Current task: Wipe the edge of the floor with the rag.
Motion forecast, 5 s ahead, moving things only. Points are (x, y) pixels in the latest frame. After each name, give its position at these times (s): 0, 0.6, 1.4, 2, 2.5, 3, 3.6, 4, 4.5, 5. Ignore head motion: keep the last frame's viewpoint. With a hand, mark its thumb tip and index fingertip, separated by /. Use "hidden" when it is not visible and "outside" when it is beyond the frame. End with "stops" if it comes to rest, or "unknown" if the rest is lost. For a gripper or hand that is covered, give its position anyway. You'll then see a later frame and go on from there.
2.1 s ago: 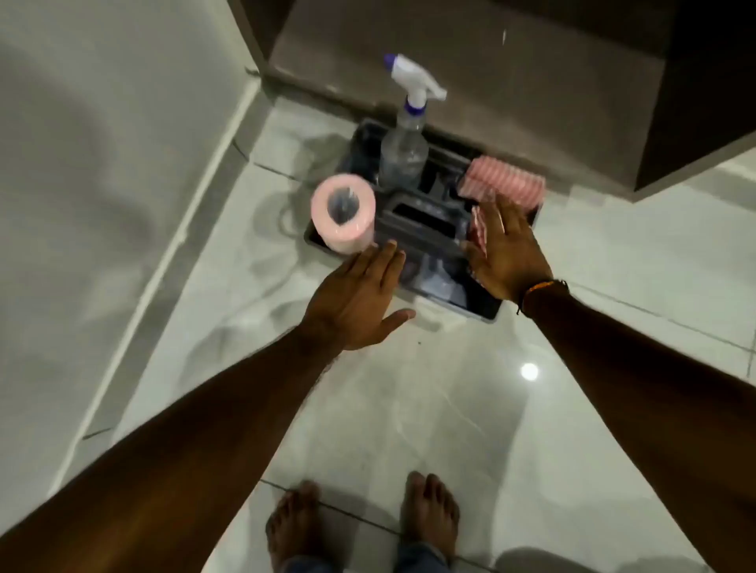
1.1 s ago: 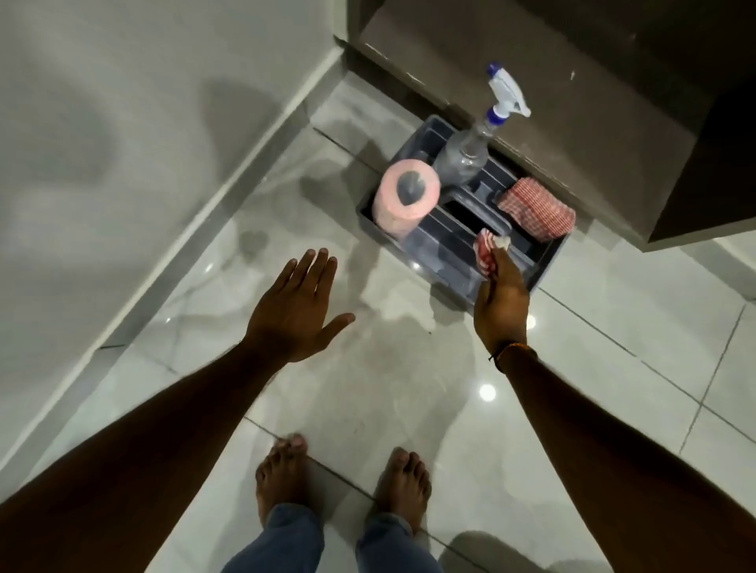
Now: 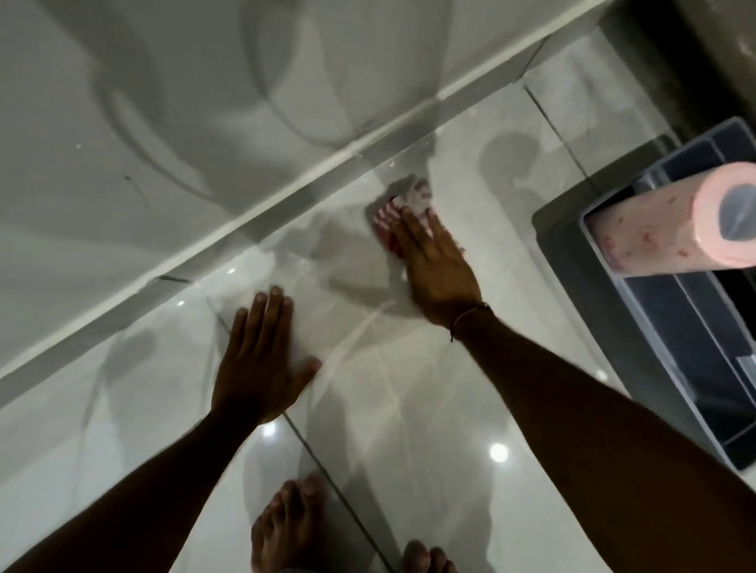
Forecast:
red and white patterned rag: (405, 215) (497, 102) (345, 202) (373, 180) (516, 90) (335, 205) (285, 239) (329, 209) (497, 104) (433, 142)
left hand: (315, 359)/(281, 301) (316, 351)/(280, 295) (309, 331)/(254, 290) (307, 329)/(250, 289) (307, 330)/(250, 287) (308, 329)/(246, 288) (284, 334)/(223, 291) (263, 324)/(217, 284) stops
right hand: (420, 257)/(399, 216) (485, 144)/(481, 103) (356, 238)/(335, 203) (375, 212)/(350, 184) (495, 125)/(510, 87) (339, 255)/(318, 211) (300, 287)/(260, 251) (331, 238)/(303, 220) (481, 144)/(467, 112) (422, 195)/(406, 158)

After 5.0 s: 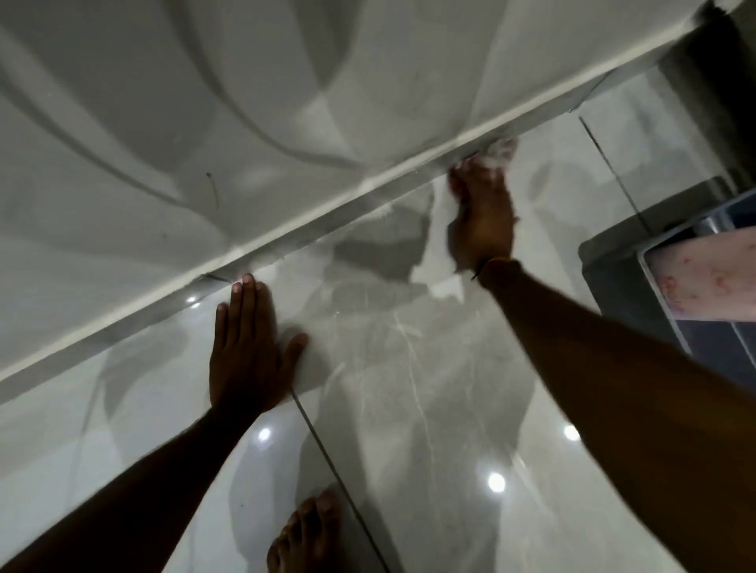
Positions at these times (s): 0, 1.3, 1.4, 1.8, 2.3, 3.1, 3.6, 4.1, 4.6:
red and white patterned rag: (487, 164) (595, 115) (599, 113) (425, 193) (311, 257) (567, 123) (461, 173) (312, 254) (396, 212)
right hand: (469, 216)/(456, 178) (555, 159)/(547, 145) (550, 160)/(567, 132) (410, 254)/(397, 206) (330, 298)/(284, 275) (551, 161)/(532, 140) (440, 216)/(428, 183) (319, 308)/(284, 262) (390, 248)/(365, 225)

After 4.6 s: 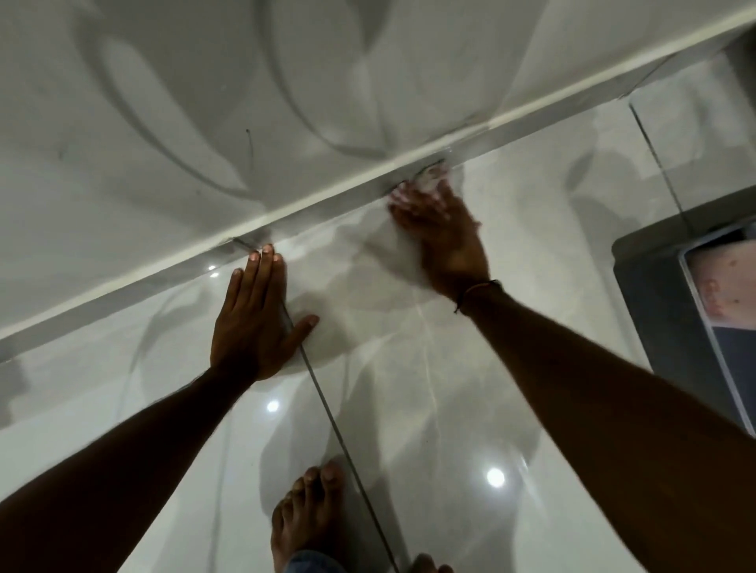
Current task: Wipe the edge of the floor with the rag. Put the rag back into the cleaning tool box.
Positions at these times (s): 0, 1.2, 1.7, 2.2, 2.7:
red and white patterned rag: (425, 191) (343, 227) (486, 299) outside outside
left hand: (311, 314)/(272, 256) (315, 312)/(274, 256) (362, 378)/(338, 280) outside (744, 477)/outside
right hand: (417, 228)/(393, 202) (345, 280)/(316, 235) (491, 386)/(458, 302) outside outside

